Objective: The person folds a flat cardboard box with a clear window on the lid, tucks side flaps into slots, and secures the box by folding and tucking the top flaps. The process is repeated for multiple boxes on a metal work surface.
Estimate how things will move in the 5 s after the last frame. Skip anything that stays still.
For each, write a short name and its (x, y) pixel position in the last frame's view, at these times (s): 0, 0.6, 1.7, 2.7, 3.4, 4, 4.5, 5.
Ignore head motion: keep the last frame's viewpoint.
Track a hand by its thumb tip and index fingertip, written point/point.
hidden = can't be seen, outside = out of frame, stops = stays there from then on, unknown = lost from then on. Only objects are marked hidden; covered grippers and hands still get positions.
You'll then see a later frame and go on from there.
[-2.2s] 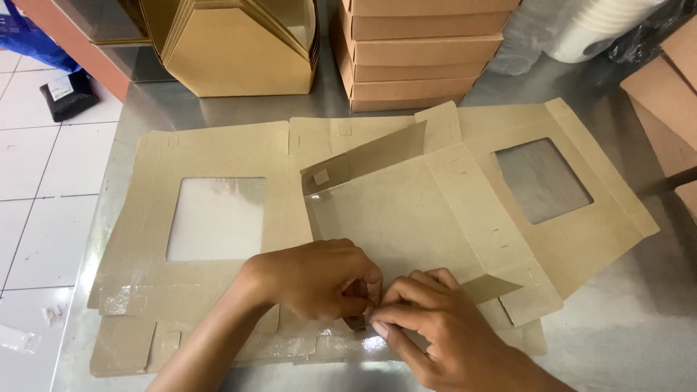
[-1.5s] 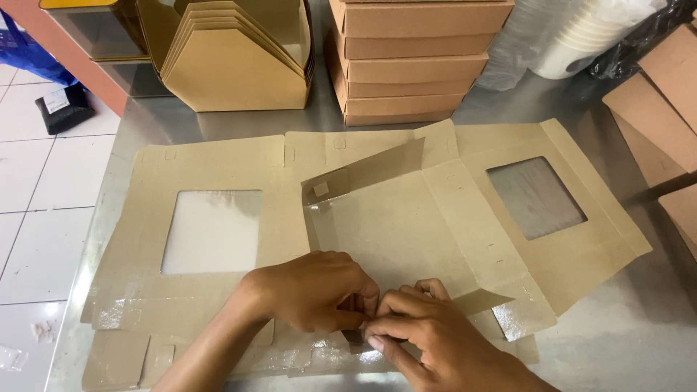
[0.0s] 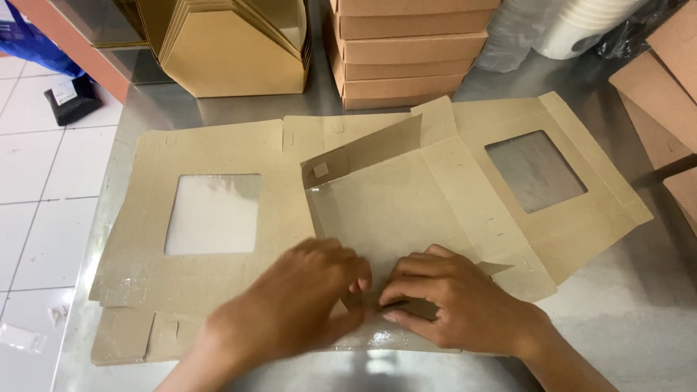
brown cardboard box with window lid: (452, 216) (451, 210) (453, 206) (420, 189) (406, 194) (406, 187) (420, 188) (414, 179)
left hand: (364, 306)/(363, 300) (364, 307)/(365, 315) (376, 298)/(374, 308) (345, 273)/(338, 253) (347, 258)/(352, 270) (337, 251)/(343, 234) (390, 274)/(375, 260) (381, 254)/(404, 251)
right hand: (384, 316)/(384, 308) (371, 293)/(374, 308) (369, 290)/(381, 308) (436, 219)/(435, 222) (441, 230)/(433, 225) (475, 323)/(454, 285) (444, 221)/(420, 213) (444, 244)/(437, 239)

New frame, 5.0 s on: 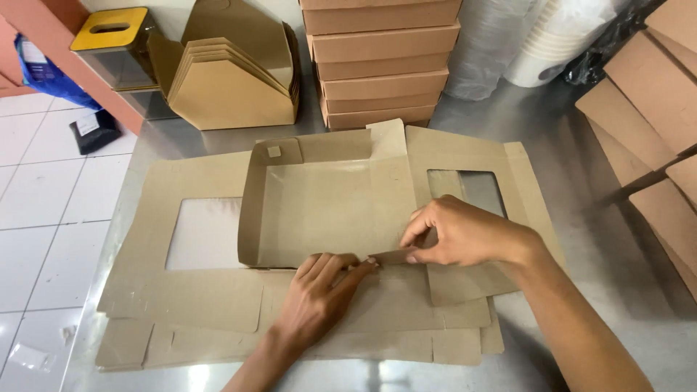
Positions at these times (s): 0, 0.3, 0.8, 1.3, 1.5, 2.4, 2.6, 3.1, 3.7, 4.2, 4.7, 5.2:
left hand: (353, 269)/(372, 265) (333, 265)/(350, 265) (350, 282)/(361, 285) (343, 275)/(358, 279) (342, 274)/(360, 279) (348, 273)/(352, 275) (339, 265)/(349, 270) (339, 268)/(344, 274) (346, 267)/(344, 264) (346, 272)/(349, 269) (353, 272)/(354, 279) (352, 275)/(351, 285)
right hand: (408, 259)/(404, 255) (400, 253)/(428, 261) (381, 255)/(384, 263) (382, 253)/(376, 251) (380, 260)/(383, 266) (379, 270)/(367, 248) (365, 274)/(366, 263) (369, 275)/(375, 269) (368, 271)/(375, 265) (364, 277)/(383, 272) (410, 280)/(410, 277) (430, 286)/(417, 283)

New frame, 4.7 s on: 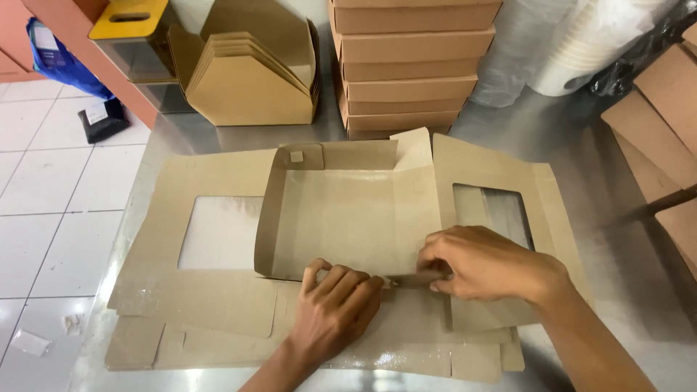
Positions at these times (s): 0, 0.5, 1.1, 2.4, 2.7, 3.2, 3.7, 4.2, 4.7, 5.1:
brown cardboard box with window lid: (403, 212) (400, 213) (397, 209) (390, 214) (391, 215) (388, 215) (390, 215) stops
left hand: (377, 279)/(378, 286) (375, 282)/(375, 292) (381, 281)/(378, 290) (377, 281)/(385, 286) (380, 285)/(384, 290) (373, 280)/(377, 290) (375, 279)/(378, 291) (378, 281)/(382, 289) (379, 283)/(373, 303) (381, 286)/(384, 293)
right hand: (434, 290)/(433, 286) (455, 297)/(441, 293) (417, 261)/(409, 247) (387, 267)/(389, 274) (395, 272)/(402, 285) (383, 268)/(384, 278) (392, 265)/(400, 278) (385, 265)/(391, 278) (387, 290)/(388, 288) (400, 297)/(396, 283)

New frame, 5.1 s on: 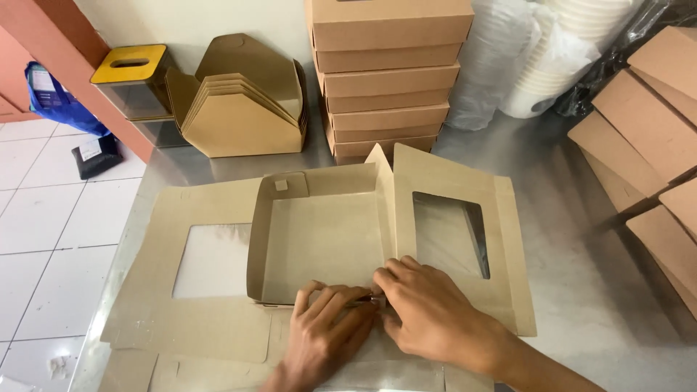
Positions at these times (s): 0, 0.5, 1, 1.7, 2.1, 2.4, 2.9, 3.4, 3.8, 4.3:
left hand: (369, 304)/(371, 311) (368, 304)/(371, 313) (372, 309)/(362, 314) (372, 308)/(368, 313) (365, 307)/(354, 328) (366, 308)/(354, 325) (363, 308)/(355, 323) (362, 306)/(354, 334) (364, 307)/(360, 322) (370, 310)/(375, 312)
right hand: (389, 315)/(383, 301) (394, 314)/(387, 306) (394, 316)/(393, 316) (393, 313)/(391, 315) (399, 313)/(391, 319) (388, 312)/(390, 317) (394, 313)/(393, 323) (390, 306)/(393, 320) (388, 307)/(392, 319) (390, 307)/(394, 310)

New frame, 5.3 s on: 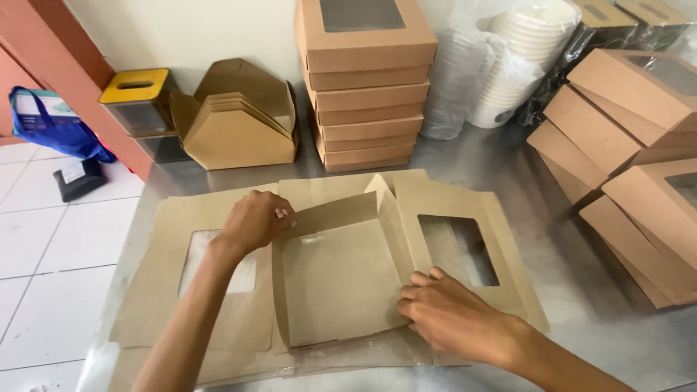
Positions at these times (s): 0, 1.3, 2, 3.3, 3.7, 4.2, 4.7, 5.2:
brown cardboard box with window lid: (387, 259) (395, 238) (348, 251) (347, 276) (346, 276) (336, 269) (341, 261) (355, 237)
left hand: (291, 222)/(289, 220) (289, 366)/(298, 359) outside/(287, 372) (463, 352)/(461, 314) outside/(372, 352) (325, 340)/(341, 342) (347, 311)/(354, 304) (371, 280)/(382, 286)
right hand: (424, 313)/(428, 330) (486, 251)/(467, 266) (433, 221)/(418, 239) (464, 308)/(453, 305) (446, 320)/(423, 317) (394, 317)/(395, 320) (408, 326)/(402, 326) (389, 298)/(384, 295)

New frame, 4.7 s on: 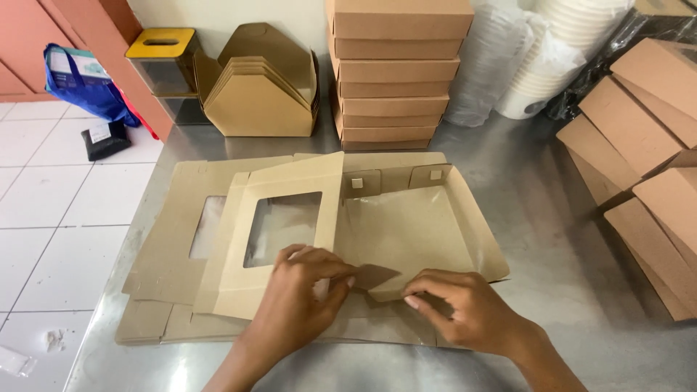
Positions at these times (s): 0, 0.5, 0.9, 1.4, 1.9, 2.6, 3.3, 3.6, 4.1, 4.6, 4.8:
brown cardboard box with window lid: (348, 231) (365, 211) (375, 197) (370, 192) (370, 192) (370, 193) (370, 195) (372, 195) (374, 191) (372, 191) (383, 377)
left hand: (350, 281)/(357, 275) (377, 256)/(388, 263) (386, 235)/(393, 241) (387, 232)/(391, 233) (388, 230)/(390, 230) (384, 230)/(389, 235) (378, 252)/(384, 240) (377, 258)/(390, 237) (390, 231)/(389, 236) (388, 231)/(391, 220) (389, 219)/(401, 206)
right hand: (409, 302)/(404, 302) (393, 274)/(389, 270) (397, 265)/(402, 267) (398, 258)/(397, 259) (398, 248)/(405, 252) (396, 251)/(397, 250) (400, 246)/(403, 250) (405, 243)/(407, 248) (397, 246)/(400, 253) (396, 239)/(397, 250) (400, 229)/(399, 234)

